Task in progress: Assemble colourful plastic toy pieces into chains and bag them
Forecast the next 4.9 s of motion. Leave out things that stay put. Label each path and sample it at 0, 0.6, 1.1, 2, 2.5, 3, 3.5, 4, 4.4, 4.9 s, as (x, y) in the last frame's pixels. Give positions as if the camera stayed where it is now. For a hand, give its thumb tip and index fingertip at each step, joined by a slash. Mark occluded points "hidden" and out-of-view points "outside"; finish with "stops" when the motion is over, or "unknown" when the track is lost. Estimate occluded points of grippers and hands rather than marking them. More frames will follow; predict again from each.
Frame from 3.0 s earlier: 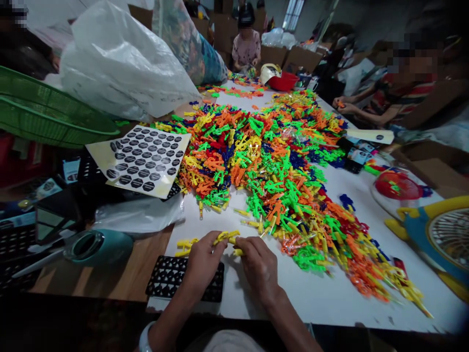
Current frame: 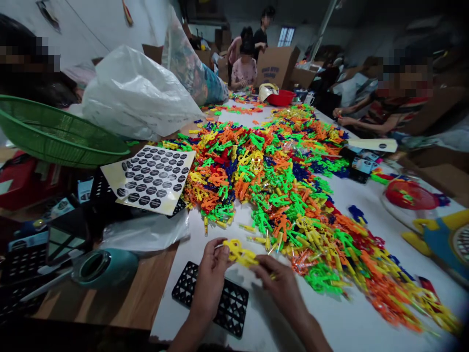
green toy figure: hidden hidden (230, 241) (231, 255) (235, 261) (235, 268) hidden hidden hidden hidden
orange toy figure: hidden hidden hidden hidden hidden hidden hidden (214, 219) (217, 215) (229, 249)
yellow toy peg: hidden (248, 228) (245, 246) (240, 256) (249, 257) (245, 266) hidden hidden hidden hidden
yellow toy peg: hidden hidden hidden hidden hidden hidden hidden hidden (251, 238) (243, 248)
left hand: (225, 247)/(224, 242) (222, 217)/(225, 211) (231, 244)/(232, 239) (234, 260)/(239, 259) (235, 265)/(241, 265) (235, 273)/(241, 274) (212, 233)/(220, 220) (204, 222)/(205, 216) (221, 218)/(222, 215) (234, 249)/(235, 245)
right hand: (257, 263)/(256, 263) (255, 232)/(251, 221) (251, 253)/(246, 242) (250, 264)/(245, 260) (253, 261)/(251, 255) (246, 270)/(247, 267) (287, 227)/(283, 222) (248, 235)/(247, 235) (250, 234)/(254, 227) (251, 252)/(250, 247)

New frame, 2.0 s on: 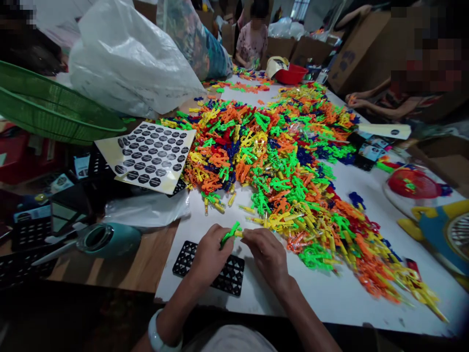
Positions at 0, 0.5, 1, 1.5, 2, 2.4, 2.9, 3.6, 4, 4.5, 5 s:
green toy figure: (230, 233) (233, 238) (234, 245) hidden hidden hidden hidden hidden hidden hidden hidden
orange toy figure: hidden hidden hidden hidden (214, 199) (217, 195) (228, 227) hidden hidden hidden hidden
green toy figure: hidden hidden hidden hidden hidden hidden (213, 201) (213, 201) (217, 197) (217, 200) (223, 220)
yellow toy peg: (239, 234) (247, 235) (243, 243) hidden hidden hidden hidden hidden hidden hidden hidden
yellow toy peg: hidden hidden hidden hidden hidden (249, 218) (242, 227) hidden hidden hidden hidden
yellow toy peg: hidden hidden hidden hidden hidden hidden hidden hidden (228, 204) (236, 203) (233, 218)
left hand: (232, 237)/(237, 237) (234, 242)/(239, 242) (233, 249)/(239, 250) (212, 212)/(220, 201) (204, 202)/(204, 196) (221, 199)/(222, 196) (233, 227)/(234, 224) (208, 209)/(218, 198) (207, 197)/(213, 194) (216, 205)/(217, 202) (228, 224)/(231, 218)
right hand: (248, 241)/(243, 237) (251, 239)/(249, 234) (244, 247)/(245, 244) (287, 209)/(282, 204) (247, 216)/(246, 216) (249, 215)/(253, 208) (249, 230)/(249, 227) (291, 207)/(287, 201) (231, 203)/(229, 204) (240, 208)/(236, 204) (243, 225)/(233, 216)

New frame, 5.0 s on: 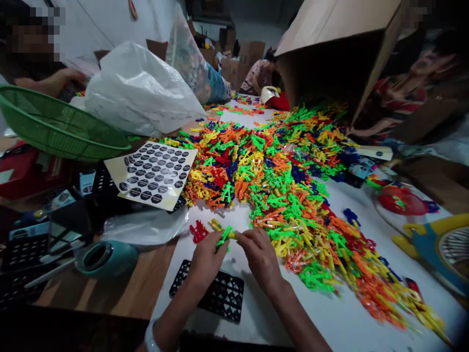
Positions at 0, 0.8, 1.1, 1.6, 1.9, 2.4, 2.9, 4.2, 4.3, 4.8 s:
red toy figure: (198, 232) (204, 230) (200, 232) (209, 240) (216, 247) hidden hidden hidden hidden hidden
orange toy figure: hidden hidden hidden hidden hidden (217, 205) (212, 217) (251, 250) hidden hidden
yellow toy peg: hidden (216, 222) (219, 227) (222, 237) (226, 248) hidden hidden hidden hidden hidden
yellow toy peg: hidden hidden hidden (224, 227) (224, 227) (224, 227) (235, 233) (264, 239) hidden hidden
yellow toy peg: hidden hidden (205, 230) (205, 230) (205, 230) (205, 230) (205, 230) (205, 230) (209, 231) (224, 235)
left hand: (228, 241)/(231, 235) (210, 233)/(198, 228) (200, 236)/(201, 233) (215, 243)/(217, 239) (218, 250)/(221, 248) (215, 210)/(218, 199) (212, 220)/(211, 220) (237, 264)/(239, 248) (222, 234)/(227, 223) (215, 226)/(216, 226)
right hand: (242, 242)/(233, 232) (222, 225)/(216, 219) (223, 229)/(222, 228) (224, 245)/(224, 238) (226, 250)/(222, 249) (250, 225)/(244, 218) (236, 235)/(232, 230) (268, 238)/(261, 223) (279, 225)/(276, 208) (232, 238)/(230, 236)

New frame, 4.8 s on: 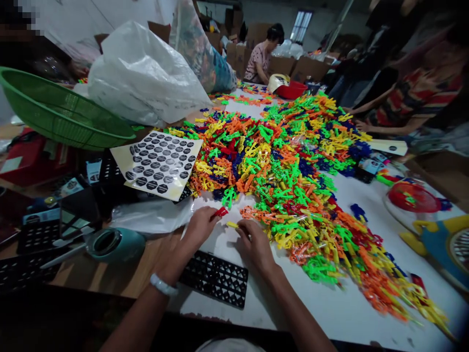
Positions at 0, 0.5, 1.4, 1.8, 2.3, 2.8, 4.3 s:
red toy figure: (219, 213) (223, 224) hidden hidden hidden hidden hidden
left hand: (220, 217)/(221, 217) (227, 228)/(228, 230) (232, 207)/(236, 195) (222, 222)/(226, 212) (227, 228)/(229, 216) (242, 238)/(246, 219) (232, 230)/(230, 219)
right hand: (237, 229)/(236, 227) (242, 232)/(237, 228) (252, 217)/(249, 209) (300, 207)/(298, 203) (284, 206)/(280, 200) (264, 197)/(274, 183) (282, 223)/(279, 209)

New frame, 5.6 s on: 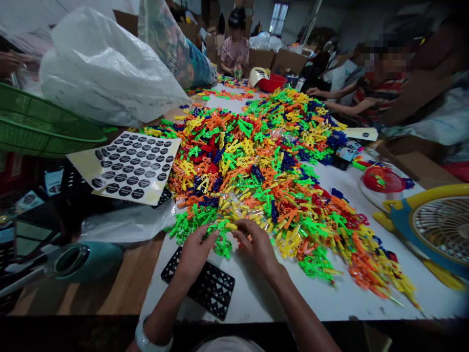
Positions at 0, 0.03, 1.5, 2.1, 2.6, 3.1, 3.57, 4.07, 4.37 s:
green toy figure: (218, 230) (218, 230) (228, 241) (305, 211) hidden hidden hidden hidden hidden
dark blue toy figure: hidden hidden hidden hidden (209, 210) (205, 208) (214, 229) (217, 230) (221, 235)
yellow toy peg: (232, 227) (230, 227) (239, 240) (319, 221) hidden hidden hidden hidden hidden
yellow toy peg: hidden hidden hidden hidden hidden hidden (228, 224) (228, 236) (231, 237)
left hand: (218, 229)/(221, 226) (218, 230)/(221, 226) (231, 245)/(233, 246) (211, 229)/(213, 221) (206, 209)/(207, 206) (203, 213)/(204, 209) (220, 222)/(218, 222) (220, 229)/(218, 229) (223, 236)/(222, 233)
right hand: (236, 231)/(234, 225) (236, 232)/(233, 226) (242, 243)/(238, 240) (305, 218)/(310, 211) (251, 217)/(244, 213) (237, 216)/(237, 214) (233, 229)/(230, 225) (232, 240)/(233, 243) (231, 238)/(233, 242)

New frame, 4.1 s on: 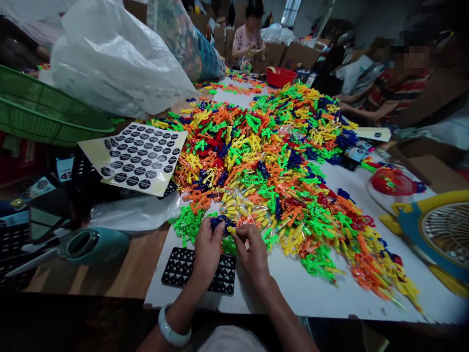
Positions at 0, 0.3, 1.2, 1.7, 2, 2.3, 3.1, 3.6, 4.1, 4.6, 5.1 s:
dark blue toy figure: (221, 223) (225, 227) (279, 209) (283, 207) stops
green toy figure: hidden hidden hidden (200, 212) (192, 211) (211, 222) (216, 225) (279, 212) hidden hidden hidden
orange toy figure: hidden hidden hidden hidden hidden hidden hidden hidden (209, 204) (211, 210) (219, 215)
yellow toy peg: (232, 230) (234, 230) (292, 214) hidden hidden hidden hidden hidden hidden hidden hidden
yellow toy peg: hidden hidden hidden hidden (234, 218) (224, 223) hidden hidden hidden hidden hidden
left hand: (223, 222)/(221, 222) (227, 229)/(226, 226) (213, 213)/(211, 209) (203, 215)/(200, 210) (203, 212)/(199, 212) (218, 222)/(215, 217) (219, 233)/(222, 222) (220, 217)/(223, 206) (206, 211)/(210, 204) (213, 215)/(210, 214) (219, 219)/(219, 219)
right hand: (235, 234)/(236, 236) (234, 231)/(236, 236) (291, 217)/(292, 213) (239, 211)/(239, 212) (233, 218)/(237, 218) (224, 223)/(230, 220) (228, 232)/(224, 235) (288, 209)/(291, 206) (237, 202)/(232, 198) (225, 219)/(220, 213) (227, 221)/(224, 219)

